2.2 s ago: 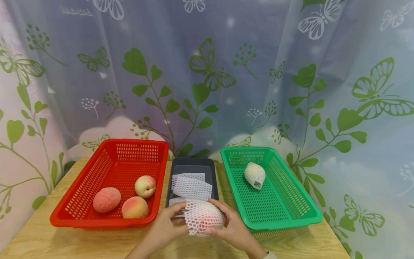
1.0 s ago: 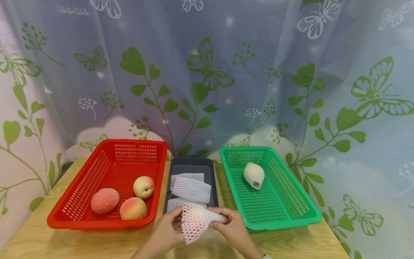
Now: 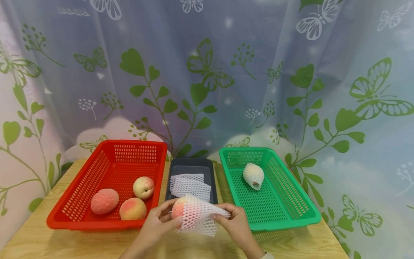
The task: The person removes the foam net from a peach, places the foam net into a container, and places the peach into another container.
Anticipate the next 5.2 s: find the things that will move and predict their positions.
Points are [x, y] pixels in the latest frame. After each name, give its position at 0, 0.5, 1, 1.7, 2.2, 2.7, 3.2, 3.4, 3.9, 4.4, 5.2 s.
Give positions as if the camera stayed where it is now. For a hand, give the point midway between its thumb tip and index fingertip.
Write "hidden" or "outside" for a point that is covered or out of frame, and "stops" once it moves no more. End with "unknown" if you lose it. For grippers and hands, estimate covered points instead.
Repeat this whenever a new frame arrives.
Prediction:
pink peach: [186, 211] [176, 207] [171, 206] [143, 192] [124, 176] [120, 170] [122, 175] [122, 179] [122, 180] [123, 182] [122, 184]
white foam net: [200, 214] [204, 209] [208, 199] [208, 177] [207, 165] [203, 156] [194, 160] [192, 165] [189, 165] [188, 163] [188, 168]
left hand: [184, 204] [175, 198] [169, 196] [143, 184] [126, 169] [125, 164] [129, 172] [129, 174] [129, 177] [129, 178] [130, 180]
right hand: [212, 207] [216, 201] [219, 190] [218, 172] [217, 160] [214, 155] [206, 159] [204, 164] [200, 163] [199, 163] [197, 168]

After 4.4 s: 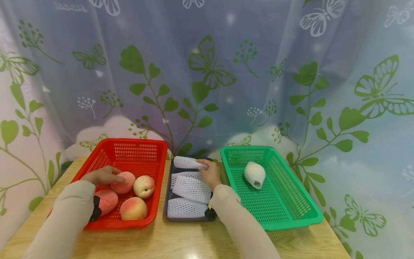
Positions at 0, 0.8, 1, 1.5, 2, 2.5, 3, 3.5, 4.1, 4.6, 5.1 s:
left hand: [129, 178] [130, 180] [130, 178] [134, 169] [150, 161] [181, 164] [205, 178] [229, 199] [238, 204] stops
right hand: [199, 162] [198, 167] [198, 167] [200, 159] [212, 149] [234, 150] [249, 156] [256, 162] [253, 167] stops

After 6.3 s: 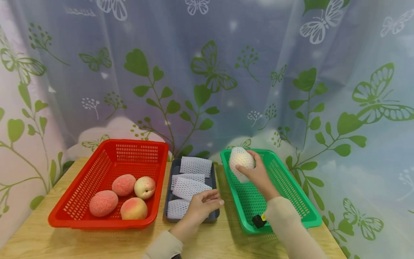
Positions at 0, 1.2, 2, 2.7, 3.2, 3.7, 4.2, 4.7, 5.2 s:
pale yellow peach: [242, 163] [203, 223] [196, 234] stops
white foam net: [242, 164] [201, 222] [195, 234] stops
left hand: [220, 192] [193, 215] [188, 230] [185, 230] [182, 226] [181, 217] [166, 207] [144, 205] [148, 204]
right hand: [240, 156] [200, 215] [197, 224] [198, 224] [200, 224] [211, 213] [234, 204] [248, 203] [250, 202]

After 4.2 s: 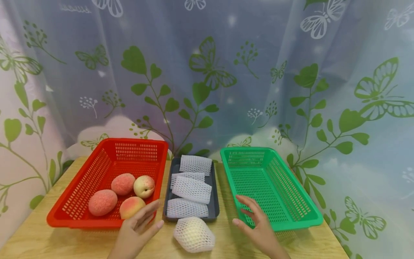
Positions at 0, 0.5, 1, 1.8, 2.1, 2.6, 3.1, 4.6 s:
pale yellow peach: [193, 234] [193, 234] [193, 234] [193, 234] [194, 234] [194, 234] [193, 235] [205, 211]
white foam net: [194, 235] [194, 235] [194, 235] [194, 235] [194, 234] [193, 234] [192, 235] [207, 211]
left hand: [165, 206] [143, 205] [146, 204] [184, 213] [188, 218] [189, 222] [189, 221] [189, 201]
right hand: [234, 203] [248, 203] [250, 201] [213, 213] [200, 223] [194, 226] [193, 226] [208, 205]

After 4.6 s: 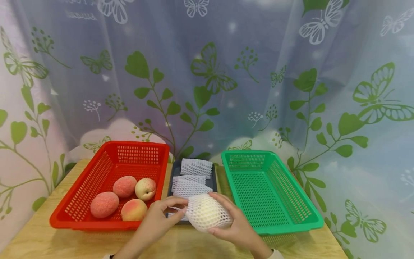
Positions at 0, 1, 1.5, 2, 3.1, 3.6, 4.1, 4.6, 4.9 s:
pale yellow peach: [206, 212] [200, 212] [194, 214] [192, 213] [172, 205] [154, 202] [135, 186] [122, 161] [121, 153]
white foam net: [208, 212] [204, 214] [198, 216] [198, 216] [203, 208] [205, 196] [207, 177] [204, 165] [203, 163]
left hand: [190, 203] [194, 205] [191, 208] [188, 207] [172, 197] [155, 193] [136, 178] [125, 156] [125, 147]
right hand: [209, 207] [208, 207] [208, 210] [208, 208] [215, 199] [216, 188] [217, 171] [215, 161] [214, 159]

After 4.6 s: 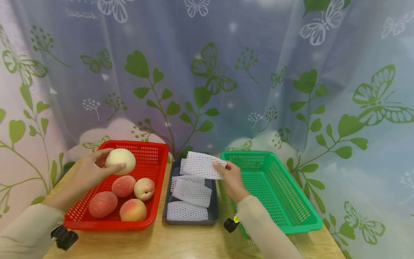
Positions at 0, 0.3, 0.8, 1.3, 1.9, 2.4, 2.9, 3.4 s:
pale yellow peach: [121, 161] [120, 153] [120, 154] [117, 162] [116, 171] stops
white foam net: [204, 165] [202, 163] [196, 168] [194, 173] [193, 178] stops
left hand: [124, 155] [124, 147] [123, 149] [119, 157] [119, 165] [122, 169] stops
right hand: [215, 161] [214, 160] [207, 164] [204, 170] [203, 176] stops

